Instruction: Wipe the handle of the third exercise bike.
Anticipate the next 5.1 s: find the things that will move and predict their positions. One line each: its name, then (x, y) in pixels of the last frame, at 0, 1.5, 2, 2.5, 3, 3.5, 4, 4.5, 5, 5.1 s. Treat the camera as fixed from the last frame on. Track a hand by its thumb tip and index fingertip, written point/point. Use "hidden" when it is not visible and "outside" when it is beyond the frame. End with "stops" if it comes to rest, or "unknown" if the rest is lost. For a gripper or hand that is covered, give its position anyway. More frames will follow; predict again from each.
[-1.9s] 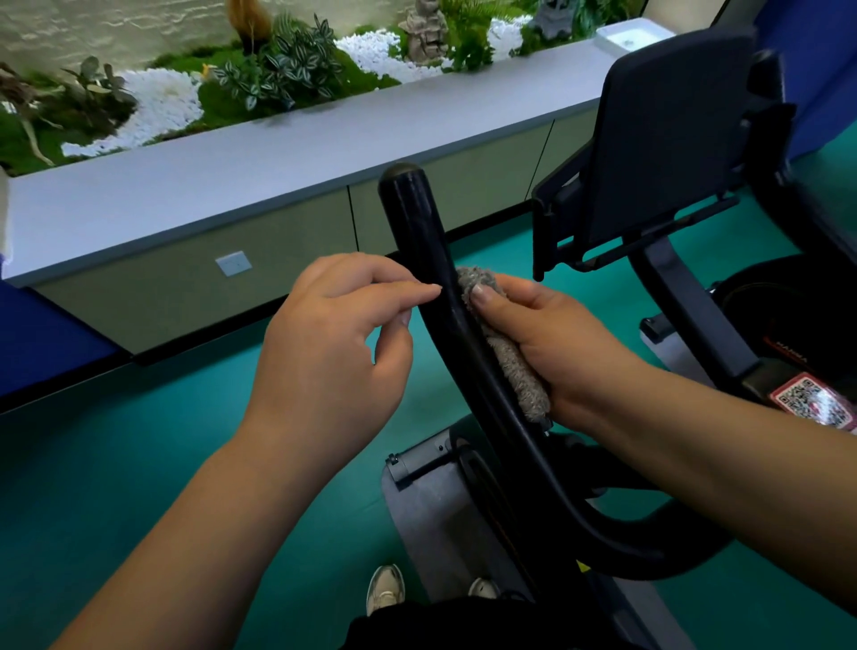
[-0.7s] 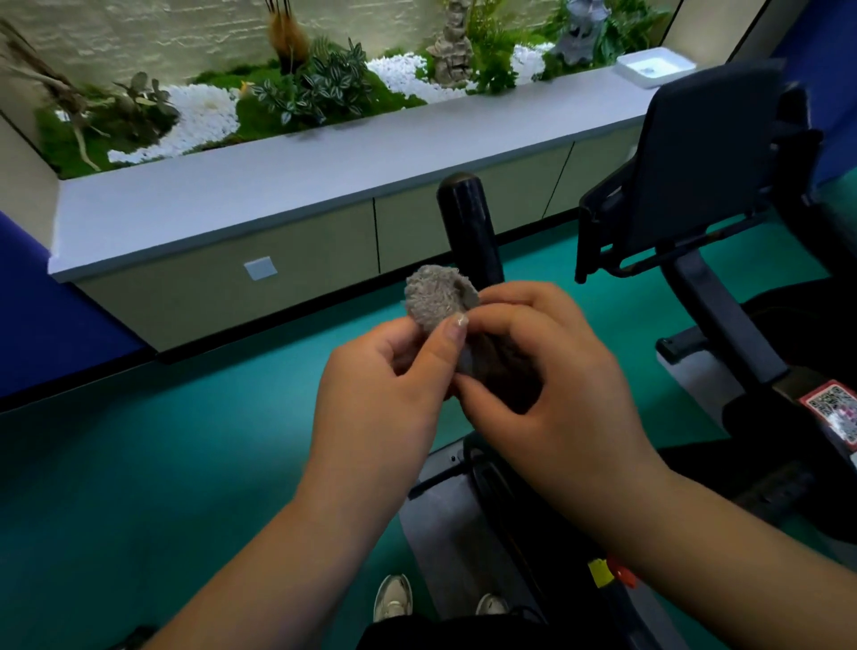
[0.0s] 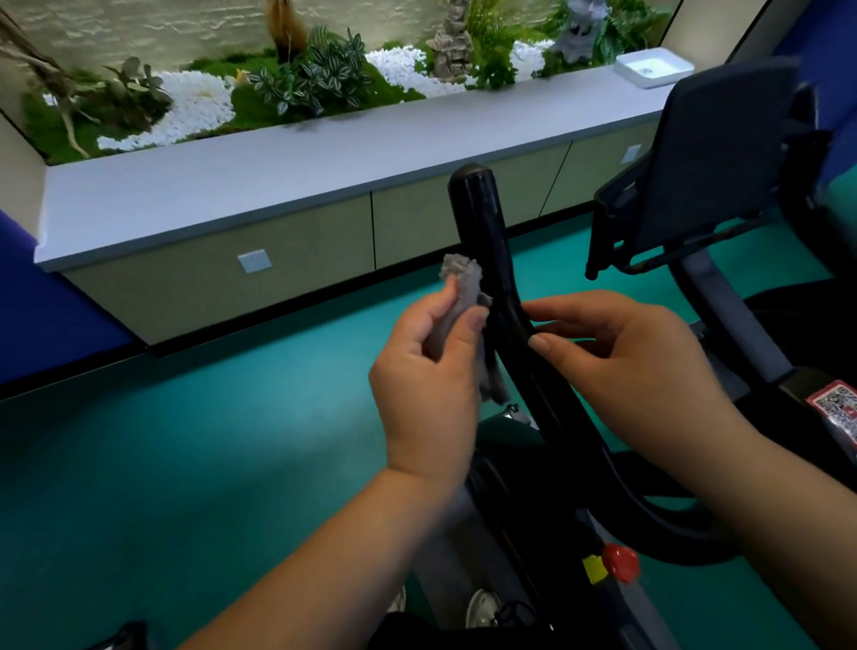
small gray cleaning cloth: (463, 311) (445, 245) (456, 274) (484, 342) (505, 378) (557, 463) (612, 523) (644, 497) (627, 472) (650, 496)
left hand: (475, 308)/(459, 276) (451, 212)/(445, 198) (470, 262)/(459, 236) (495, 337)/(473, 305) (516, 375)/(493, 340) (569, 466)/(540, 421) (619, 530)/(588, 484) (649, 511)/(621, 456) (628, 488)/(613, 439) (654, 513)/(642, 466)
right hand: (532, 336)/(518, 299) (526, 340)/(518, 301) (527, 341)/(517, 302) (553, 377)/(538, 346) (579, 403)/(560, 373) (601, 432)/(577, 403) (705, 463)/(699, 468) (778, 440)/(751, 417) (781, 422)/(751, 408) (783, 423)/(756, 405)

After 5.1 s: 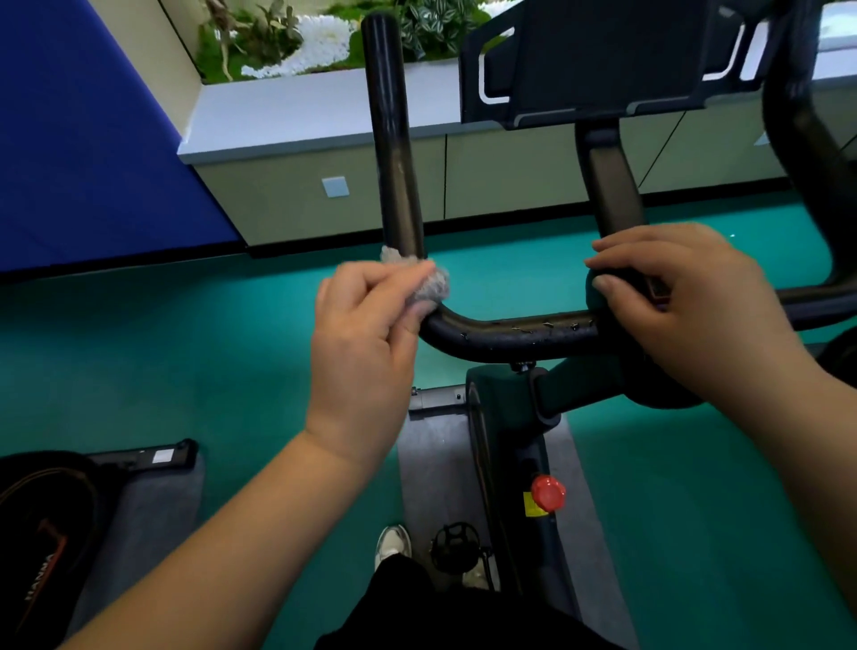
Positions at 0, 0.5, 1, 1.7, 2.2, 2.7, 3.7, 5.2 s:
small gray cleaning cloth: (423, 283) (500, 326) (498, 313) (543, 327) (609, 323) (596, 327) (487, 339) (516, 318)
left hand: (421, 295)/(424, 259) (517, 332)/(502, 288) (480, 314)/(491, 277) (539, 328)/(537, 300) (597, 331)/(607, 304) (582, 336)/(590, 318) (589, 298)/(574, 302) (515, 310)/(516, 312)
right hand: (604, 282)/(589, 267) (605, 277)/(591, 262) (607, 275)/(589, 262) (643, 259)/(615, 251) (646, 267)/(619, 249) (657, 277)/(632, 253) (653, 271)/(634, 260) (648, 272)/(631, 259)

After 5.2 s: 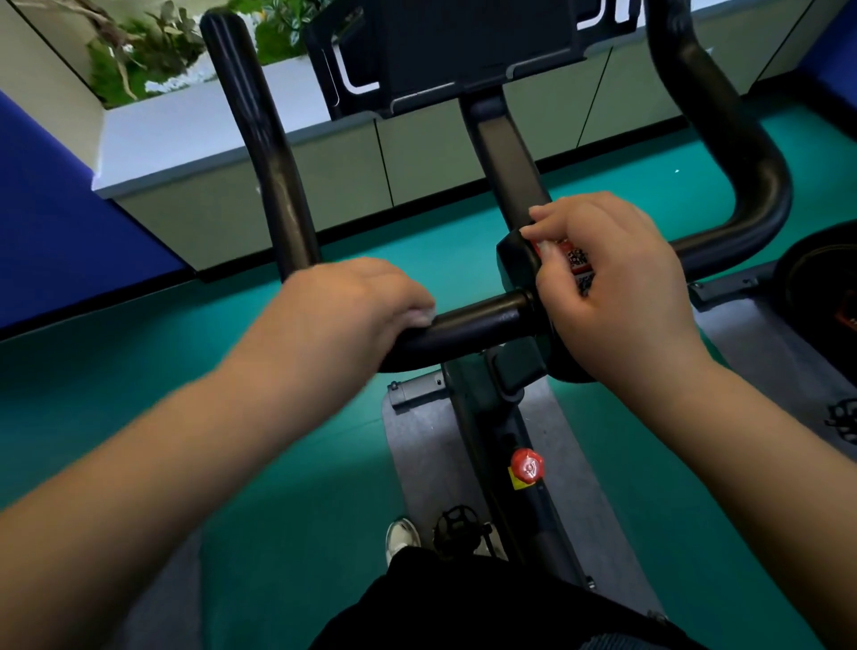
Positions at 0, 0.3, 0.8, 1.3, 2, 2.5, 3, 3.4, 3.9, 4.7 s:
small gray cleaning cloth: (426, 319) (394, 315) (506, 469) (456, 429) (518, 395) (358, 426) (378, 420) (333, 375) (284, 293) (345, 296)
left hand: (420, 311)/(426, 312) (519, 317)/(524, 286) (505, 410)/(515, 401) (449, 370)/(448, 365) (515, 348)/(510, 353) (341, 365)/(337, 358) (336, 363)/(356, 355) (278, 319)/(290, 306) (265, 259)/(271, 247) (356, 309)/(373, 288)
right hand: (550, 245)/(533, 234) (550, 244)/(536, 235) (556, 241)/(535, 233) (555, 240)/(535, 232) (553, 241)/(535, 234) (554, 239)/(533, 230) (554, 238)/(533, 229) (554, 242)/(532, 231) (480, 266)/(458, 261) (473, 268)/(457, 264)

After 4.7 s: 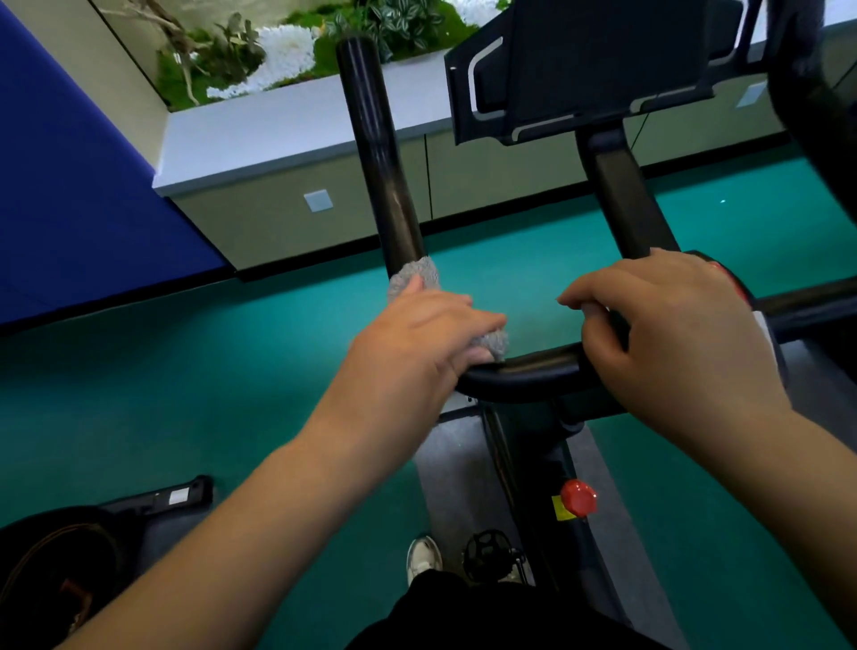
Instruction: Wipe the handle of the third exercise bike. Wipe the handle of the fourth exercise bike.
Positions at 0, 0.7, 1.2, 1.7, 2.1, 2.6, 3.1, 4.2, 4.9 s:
small gray cleaning cloth: (462, 322) (491, 335) (449, 213) (408, 344) (468, 374) (299, 396) outside outside outside
left hand: (478, 337)/(487, 315) (495, 330)/(499, 323) (447, 204)/(463, 198) (522, 325)/(525, 327) (623, 304)/(626, 317) (246, 331)/(289, 303) outside outside outside
right hand: (596, 303)/(574, 297) (601, 306)/(574, 300) (597, 306)/(573, 299) (660, 285)/(610, 253) (695, 288)/(637, 235) (412, 377)/(364, 314) (41, 612)/(45, 636) outside outside

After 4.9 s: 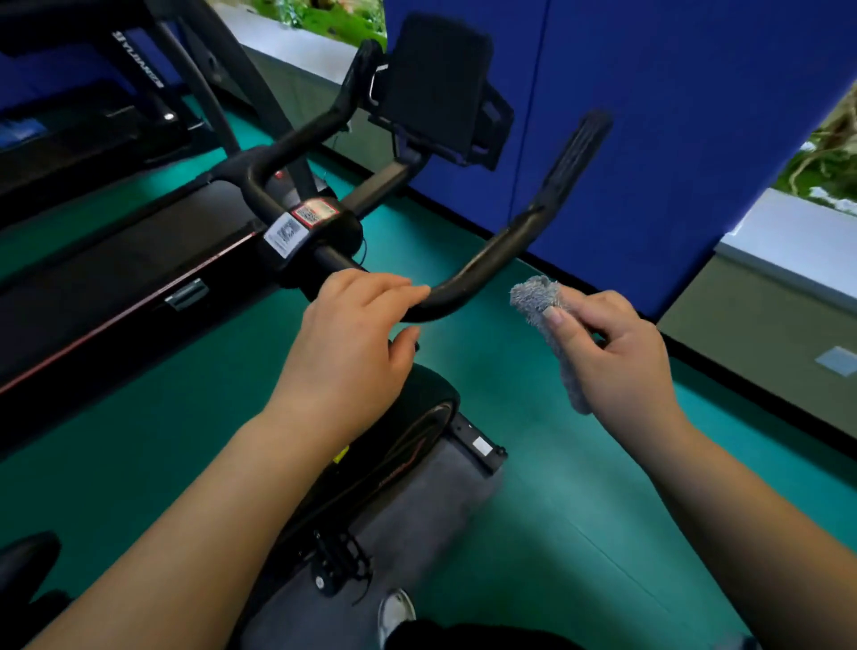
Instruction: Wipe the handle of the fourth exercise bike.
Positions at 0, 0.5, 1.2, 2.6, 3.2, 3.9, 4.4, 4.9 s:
small gray cleaning cloth: (546, 322) (490, 224) (469, 268) (345, 268) (338, 263) (348, 282) (346, 239) (341, 245)
left hand: (411, 330)/(418, 291) (365, 247)/(374, 222) (332, 253)/(349, 234) (318, 225)/(337, 212) (307, 225)/(335, 211) stops
right hand: (547, 310)/(538, 289) (476, 232)/(475, 188) (460, 275)/(475, 236) (342, 274)/(367, 246) (347, 270)/(357, 242) (361, 293)/(354, 263) (337, 237)/(346, 234) (333, 240)/(337, 231)

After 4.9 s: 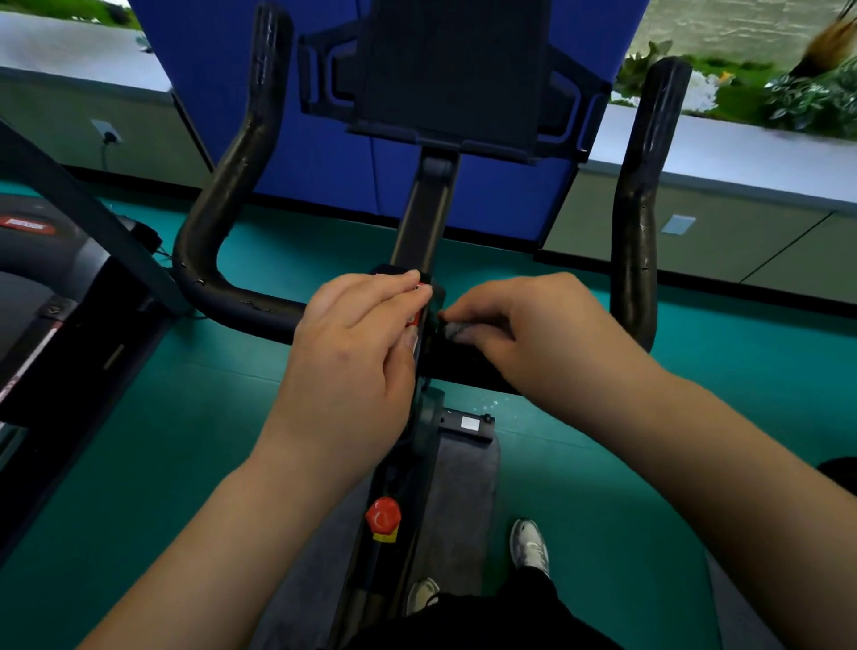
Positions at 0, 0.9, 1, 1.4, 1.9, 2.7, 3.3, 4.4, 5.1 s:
small gray cleaning cloth: (462, 331) (487, 322) (543, 332) (478, 361) (511, 389) (457, 464) (464, 463) (621, 448) (657, 324)
left hand: (400, 324)/(418, 286) (401, 325)/(419, 285) (403, 326)/(421, 286) (398, 323)/(417, 287) (400, 320)/(418, 284) (395, 321)/(416, 283) (394, 321)/(415, 283) (477, 339)/(490, 327) (479, 337)/(488, 323)
right hand: (451, 330)/(434, 313) (460, 330)/(469, 327) (502, 342)/(515, 341) (489, 373)/(489, 361) (506, 389)/(504, 382) (450, 392)/(472, 399) (465, 387)/(490, 399) (625, 377)/(650, 395) (677, 262)/(698, 281)

